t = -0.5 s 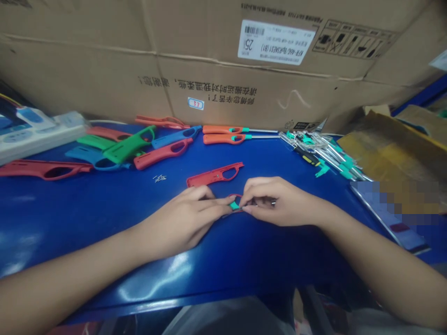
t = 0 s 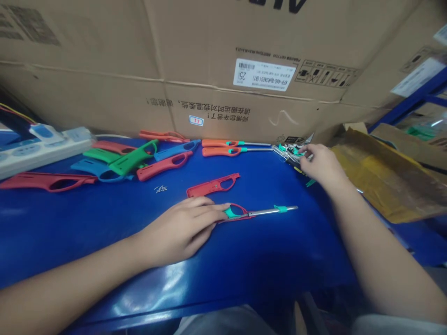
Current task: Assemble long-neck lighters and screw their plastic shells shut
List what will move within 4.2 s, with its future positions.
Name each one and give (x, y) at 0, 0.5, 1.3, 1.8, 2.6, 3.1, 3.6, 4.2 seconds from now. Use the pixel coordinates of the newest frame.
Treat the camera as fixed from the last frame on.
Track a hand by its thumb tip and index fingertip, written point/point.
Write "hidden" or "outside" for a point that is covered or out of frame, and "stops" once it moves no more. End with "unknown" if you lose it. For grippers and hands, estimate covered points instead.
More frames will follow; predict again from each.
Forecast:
clear lighter gas tank: hidden hidden hidden (216, 211) (219, 209) (206, 203) (208, 206) (207, 210)
left hand: (213, 225)/(231, 220) (207, 224)/(221, 215) (216, 227)/(225, 218) (220, 200)/(227, 196) (217, 206)/(227, 198) (213, 195)/(216, 201) (221, 210)/(220, 206) (219, 214)/(223, 203)
right hand: (301, 159)/(295, 155) (293, 158)/(296, 163) (289, 155)/(293, 158) (221, 218)/(219, 219) (229, 208)/(227, 211) (238, 225)/(232, 224) (238, 218)/(237, 220) (230, 215)/(232, 218)

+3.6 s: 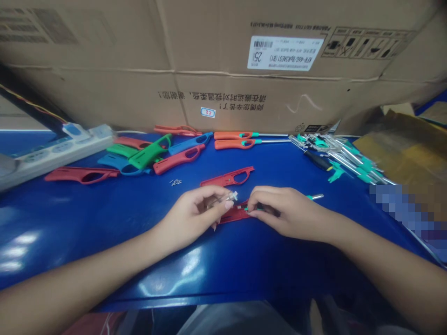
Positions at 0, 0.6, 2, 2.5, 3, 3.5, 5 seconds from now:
clear lighter gas tank: (221, 199) (221, 204) (223, 208) (224, 210) (224, 211) (224, 211) (224, 206)
left hand: (236, 204)/(234, 200) (233, 208)/(237, 197) (233, 214)/(242, 203) (233, 215)/(245, 205) (234, 215)/(245, 204) (233, 215)/(246, 205) (238, 210)/(243, 206)
right hand: (253, 213)/(251, 214) (245, 209)/(246, 212) (246, 206)/(245, 208) (245, 206)/(245, 211) (245, 207)/(245, 212) (245, 207)/(245, 213) (245, 201)/(246, 207)

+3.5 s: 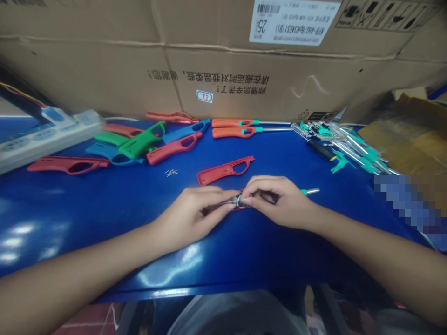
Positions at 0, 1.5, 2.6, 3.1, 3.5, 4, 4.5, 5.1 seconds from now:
left hand: (232, 207)/(246, 196) (237, 201)/(242, 198) (238, 201)/(241, 197) (237, 199)/(240, 195) (237, 200)/(241, 197) (228, 207)/(229, 199) (228, 215)/(228, 207) (226, 211)/(232, 207)
right hand: (245, 198)/(244, 204) (244, 193)/(246, 199) (244, 192)/(245, 198) (245, 191)/(243, 196) (243, 192)/(244, 198) (249, 184)/(247, 192) (251, 183)/(248, 191) (246, 214)/(232, 202)

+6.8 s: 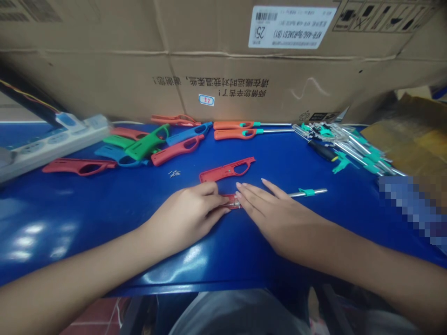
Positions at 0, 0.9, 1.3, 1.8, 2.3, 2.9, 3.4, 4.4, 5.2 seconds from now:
left hand: (228, 208)/(231, 204) (227, 208)/(231, 205) (226, 207)/(228, 205) (224, 208)/(227, 204) (228, 212)/(243, 204) (226, 213)/(248, 206) (225, 213)/(246, 204) (224, 214)/(244, 205) (223, 212)/(248, 205)
right hand: (265, 219)/(236, 200) (253, 214)/(234, 204) (252, 222)/(235, 209) (265, 194)/(253, 192) (258, 201)/(256, 203) (258, 199)/(257, 202) (259, 202)/(250, 199) (264, 199)/(256, 198) (258, 198)/(257, 202)

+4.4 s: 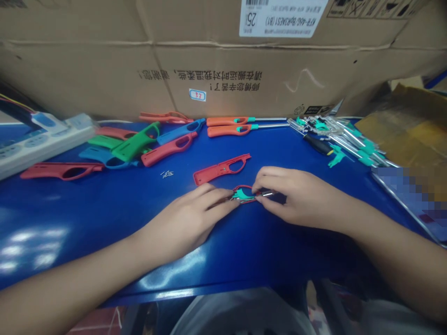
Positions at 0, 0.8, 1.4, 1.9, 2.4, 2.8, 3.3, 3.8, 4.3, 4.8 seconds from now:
right hand: (260, 196)/(252, 197) (254, 196)/(254, 200) (252, 201)/(249, 204) (251, 204)/(246, 207) (252, 203)/(249, 207) (255, 201)/(252, 206) (258, 200)/(255, 207) stops

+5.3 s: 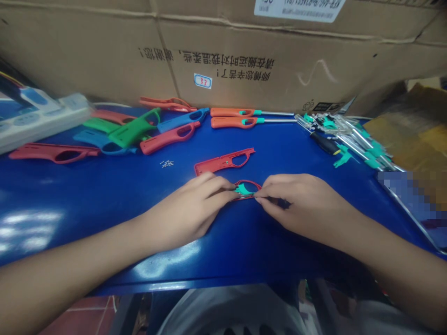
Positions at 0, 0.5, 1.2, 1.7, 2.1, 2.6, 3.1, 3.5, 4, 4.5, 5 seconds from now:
red lighter shell cover: (224, 162) (224, 162) (224, 162) (224, 162) (224, 162) (224, 162) (224, 162) (224, 162) (225, 161) (224, 163) (236, 166)
left hand: (223, 204)/(243, 198) (222, 205)/(242, 200) (223, 204)/(243, 199) (225, 205)/(242, 198) (224, 204)/(241, 196) (222, 204)/(244, 197) (222, 203)/(244, 198) (222, 203)/(245, 198) (213, 177)/(221, 173) (207, 175)/(207, 168) (217, 171)/(215, 165)
right hand: (261, 197)/(256, 203) (260, 197)/(253, 203) (258, 199)/(252, 204) (263, 189)/(258, 195) (261, 195)/(256, 201) (259, 197)/(253, 205) (258, 198)/(253, 206) (258, 200)/(255, 211) (269, 173)/(263, 174) (271, 167)/(264, 161) (259, 176)/(252, 149)

